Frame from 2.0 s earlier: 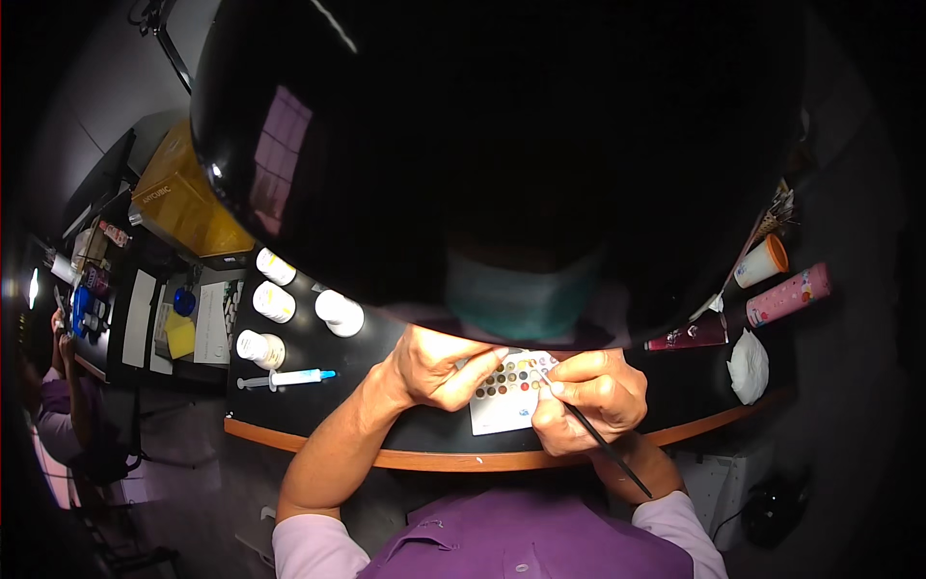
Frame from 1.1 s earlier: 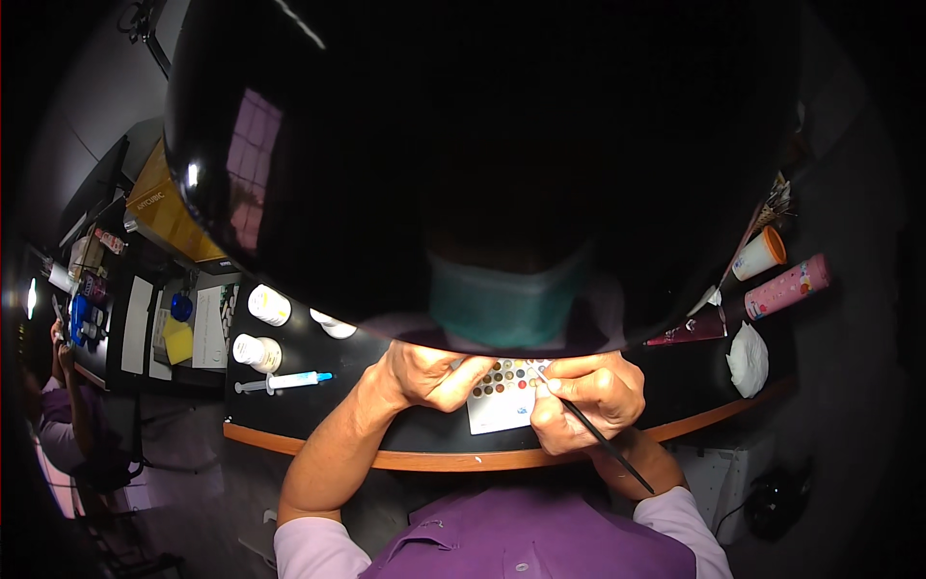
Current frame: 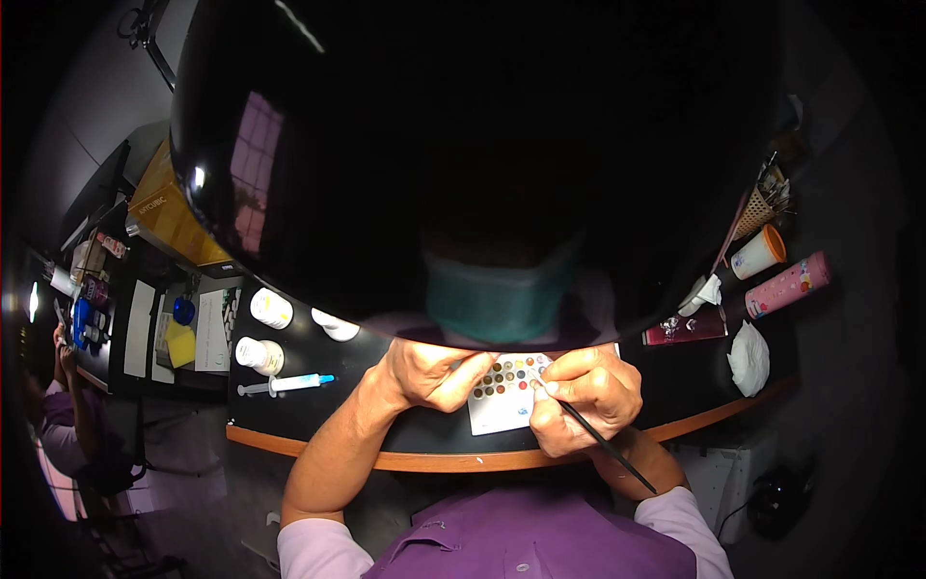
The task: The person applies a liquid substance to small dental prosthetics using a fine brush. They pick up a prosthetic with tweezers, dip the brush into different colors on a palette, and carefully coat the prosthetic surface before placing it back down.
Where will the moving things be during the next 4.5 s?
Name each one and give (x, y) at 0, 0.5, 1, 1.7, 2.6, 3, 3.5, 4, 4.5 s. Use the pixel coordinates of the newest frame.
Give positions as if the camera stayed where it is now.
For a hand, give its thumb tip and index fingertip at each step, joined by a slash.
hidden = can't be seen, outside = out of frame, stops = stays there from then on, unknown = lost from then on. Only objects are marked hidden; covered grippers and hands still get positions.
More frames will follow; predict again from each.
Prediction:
left hand: (483, 345)/(496, 345) (483, 344)/(497, 339) (480, 349)/(507, 328) (489, 342)/(501, 335) (488, 342)/(508, 331) (478, 349)/(505, 328) stops

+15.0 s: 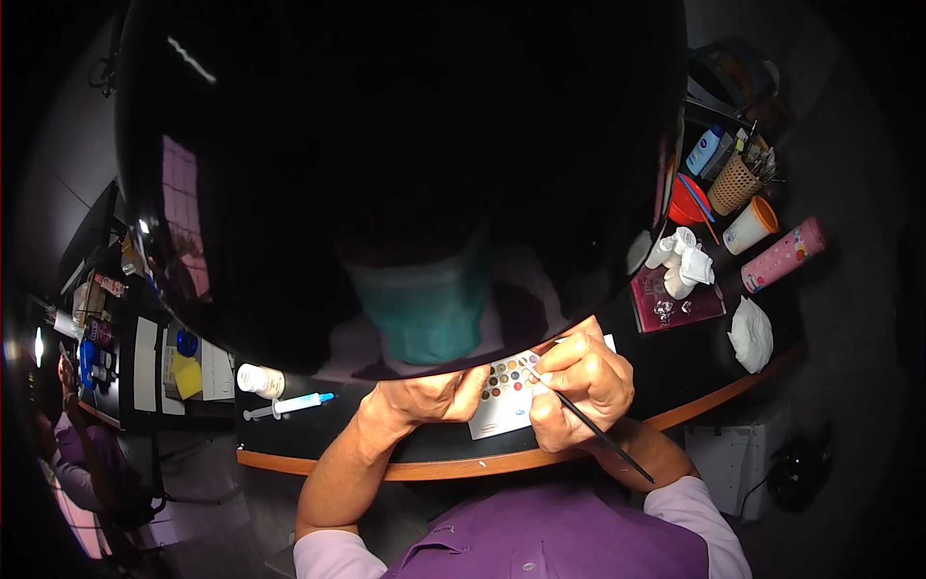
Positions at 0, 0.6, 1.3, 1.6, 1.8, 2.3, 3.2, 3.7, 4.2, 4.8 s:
left hand: (468, 341)/(486, 322) (471, 341)/(488, 323) (471, 340)/(488, 323) (470, 344)/(487, 328) (472, 347)/(490, 329) (471, 344)/(489, 326) (470, 343)/(487, 323) (475, 368)/(494, 339) stops
right hand: (541, 380)/(554, 379) (540, 384)/(554, 383) (539, 384)/(556, 383) (541, 397)/(561, 389) (539, 396)/(560, 388) (539, 394)/(561, 387) (539, 389)/(559, 387) (549, 400)/(559, 396) (544, 399)/(558, 397) (540, 400)/(556, 395)

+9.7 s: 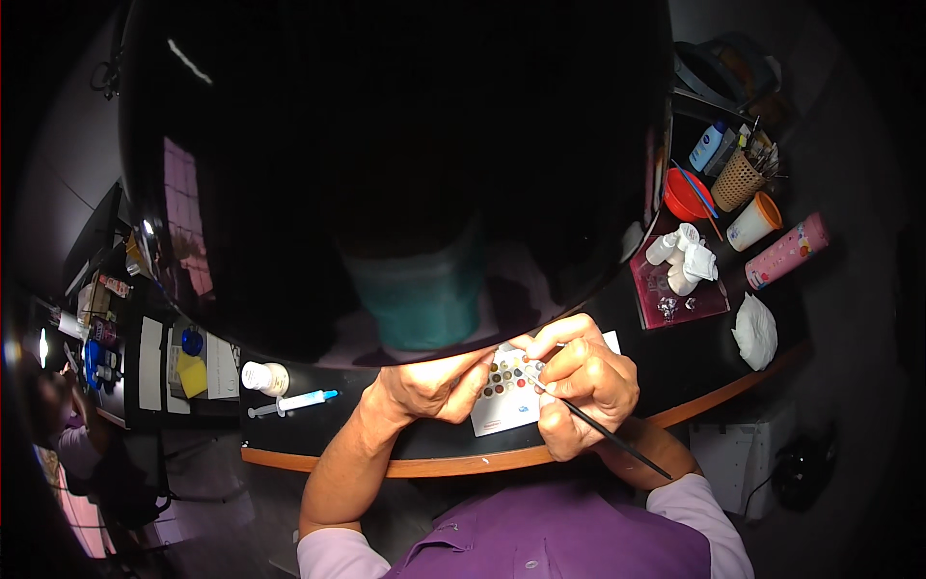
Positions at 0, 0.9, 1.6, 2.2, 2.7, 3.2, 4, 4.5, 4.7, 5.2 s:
fine black-handled brush: (600, 427) (597, 425) (597, 426) (598, 428) (598, 428) (614, 414) (615, 399) (603, 399) (602, 402) (602, 410)
metal tweezers: hidden hidden hidden hidden hidden (475, 361) (471, 370) (480, 391) (485, 393) (488, 396)
small white dental prosthetic: hidden hidden (513, 339) (513, 340) (513, 335) (530, 319) hidden hidden hidden hidden
right hand: (542, 391)/(559, 386) (541, 389)/(555, 383) (541, 391)/(554, 386) (541, 391)/(556, 386) (544, 390)/(561, 388) (569, 380)/(583, 372) (564, 357)/(582, 352) (556, 351)/(576, 351) (552, 349)/(572, 350) (558, 357)/(575, 361)

